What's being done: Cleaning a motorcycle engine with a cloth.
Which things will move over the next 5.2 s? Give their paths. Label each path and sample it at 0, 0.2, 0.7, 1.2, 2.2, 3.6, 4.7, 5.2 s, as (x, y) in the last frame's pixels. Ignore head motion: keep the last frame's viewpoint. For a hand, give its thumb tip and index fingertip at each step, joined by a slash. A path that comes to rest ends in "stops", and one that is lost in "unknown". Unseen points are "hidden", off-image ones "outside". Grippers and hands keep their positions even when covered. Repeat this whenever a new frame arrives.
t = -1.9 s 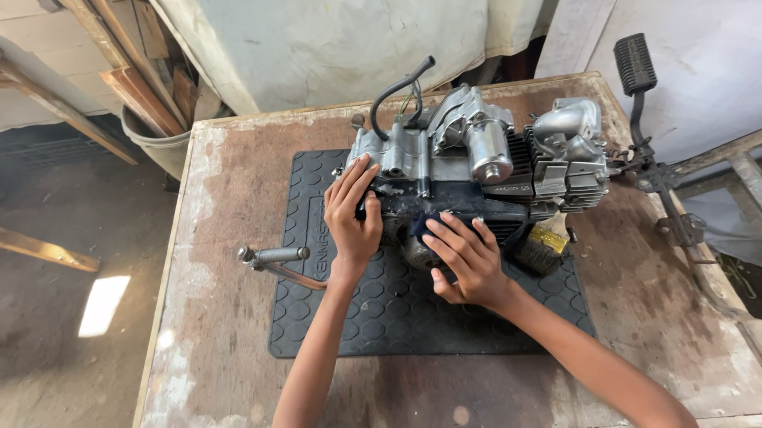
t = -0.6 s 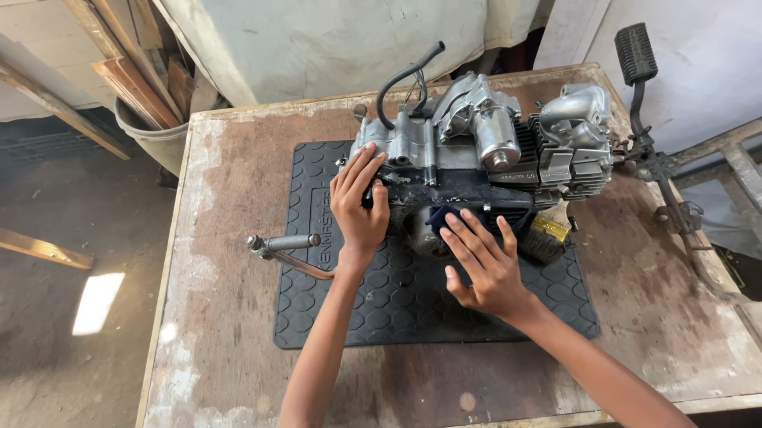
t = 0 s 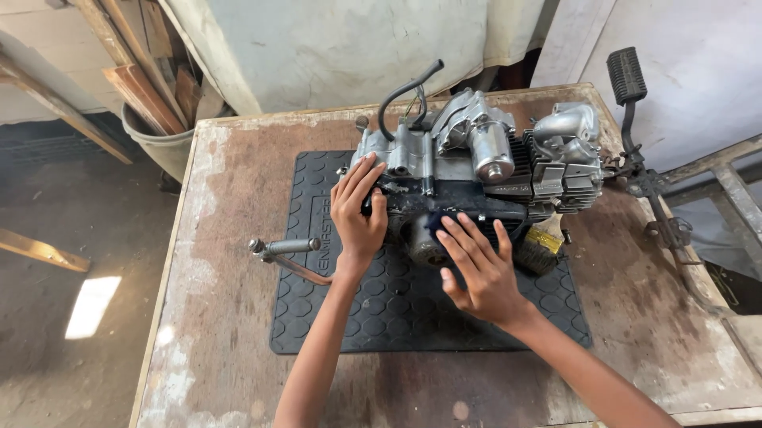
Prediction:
dark blue cloth: (442, 226) (425, 209) (422, 207) (425, 207) (439, 218) (449, 235) (424, 215) (437, 222)
right hand: (443, 267)/(438, 230) (425, 252)/(422, 215) (422, 252)/(417, 214) (424, 251)/(419, 212) (430, 263)/(432, 221) (453, 271)/(444, 239) (422, 258)/(416, 220) (434, 269)/(434, 228)

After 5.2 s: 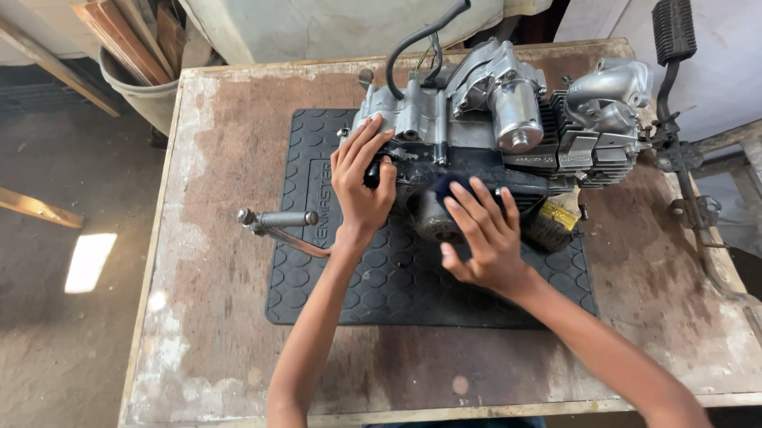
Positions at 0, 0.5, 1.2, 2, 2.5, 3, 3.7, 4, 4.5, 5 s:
dark blue cloth: (449, 190) (449, 179) (448, 184) (456, 193) (446, 206) (456, 212) (445, 205) (461, 207) (471, 229) (453, 226)
right hand: (444, 242)/(446, 197) (432, 244)/(443, 186) (431, 246)/(435, 187) (447, 239)/(445, 178) (436, 254)/(433, 193) (445, 262)/(444, 201) (435, 259)/(431, 191) (456, 249)/(450, 188) (487, 248)/(471, 205) (459, 262)/(454, 209)

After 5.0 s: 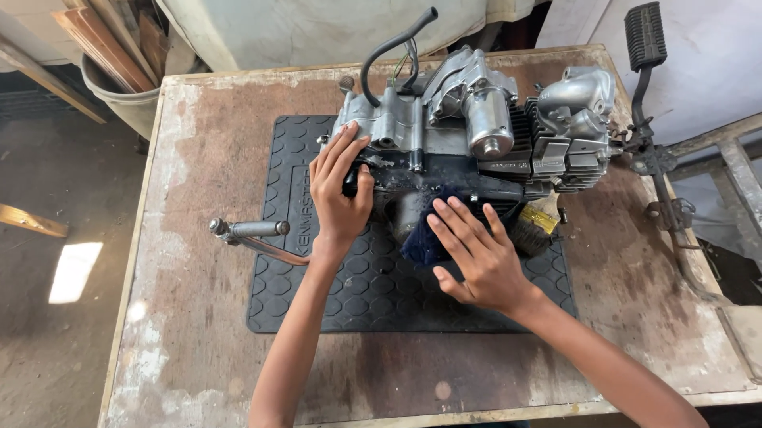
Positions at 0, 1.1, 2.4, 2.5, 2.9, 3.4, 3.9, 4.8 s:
right hand: (432, 268)/(427, 215) (439, 262)/(435, 218) (435, 258)/(424, 211) (423, 249)/(412, 204) (440, 257)/(433, 213) stops

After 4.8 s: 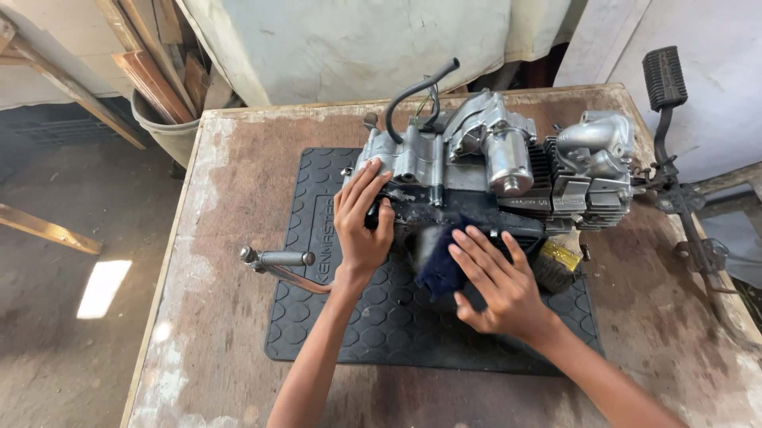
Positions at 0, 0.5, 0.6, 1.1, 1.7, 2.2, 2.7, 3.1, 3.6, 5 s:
dark blue cloth: (442, 260) (436, 257) (444, 264) (441, 261) (437, 262) (435, 263) (443, 245) (451, 253) (442, 260) (448, 243)
left hand: (386, 195)/(393, 169) (386, 195)/(393, 169) (387, 202)/(392, 173) (389, 196)/(394, 170) (387, 194)/(394, 168) (385, 196)/(392, 170) (418, 231)/(426, 198) (461, 296)/(457, 241) (448, 296)/(450, 252) (457, 284)/(460, 240)
right hand: (454, 291)/(447, 244) (447, 291)/(440, 243) (459, 296)/(455, 250) (455, 293)/(449, 249) (451, 289)/(446, 242) (451, 287)/(443, 243) (450, 273)/(436, 230) (527, 233)/(512, 208) (483, 164)/(474, 154) (479, 171)/(474, 152)

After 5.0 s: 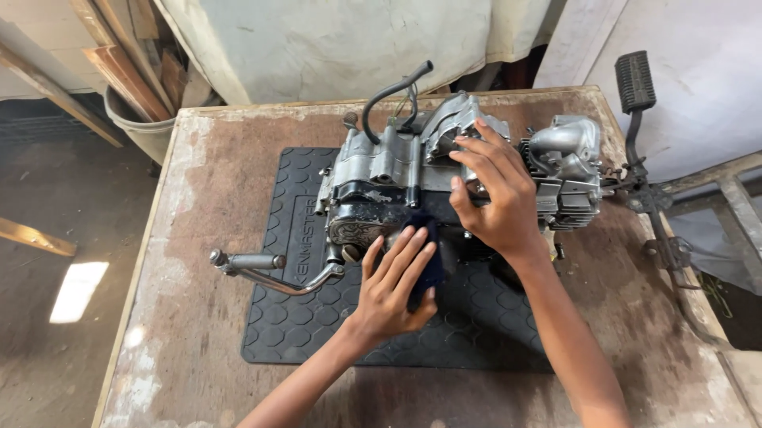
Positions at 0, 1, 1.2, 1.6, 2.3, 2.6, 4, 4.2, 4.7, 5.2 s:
dark blue cloth: (425, 244) (427, 247) (418, 250) (418, 252) (411, 237) (411, 234) (427, 236) (421, 242) (420, 245) (406, 233)
left hand: (434, 285)/(437, 242) (434, 286)/(439, 245) (434, 291)/(430, 246) (420, 287)/(430, 250) (421, 242)/(426, 233) (424, 239)/(408, 190) (420, 231)/(440, 220) (413, 242)/(436, 232) (412, 254)/(424, 228) (409, 242)/(405, 218)

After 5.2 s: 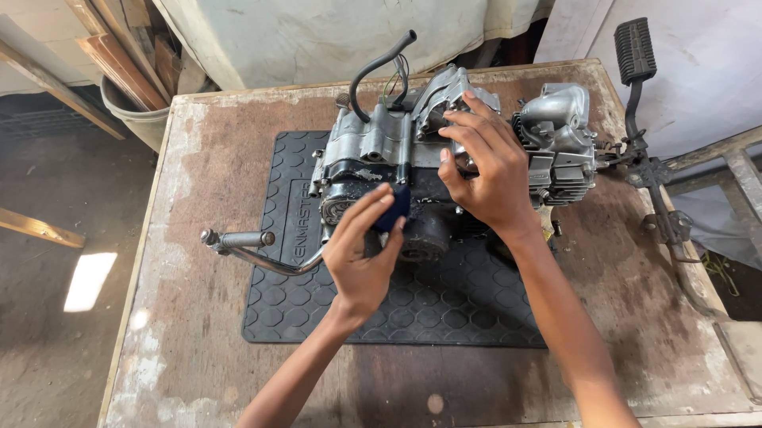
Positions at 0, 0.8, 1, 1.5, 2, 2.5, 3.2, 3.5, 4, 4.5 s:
dark blue cloth: (393, 209) (395, 216) (428, 212) (433, 205) (437, 205) (430, 202) (428, 226) (433, 204) (433, 203) (424, 205)
left hand: (397, 219)/(390, 194) (427, 260)/(411, 216) (460, 272)/(450, 217) (460, 267)/(444, 202) (460, 241)/(437, 188) (456, 248)/(431, 190) (441, 263)/(421, 211) (452, 243)/(429, 192) (453, 244)/(433, 188) (448, 247)/(426, 197)
right hand: (444, 146)/(440, 133) (454, 141)/(441, 132) stops

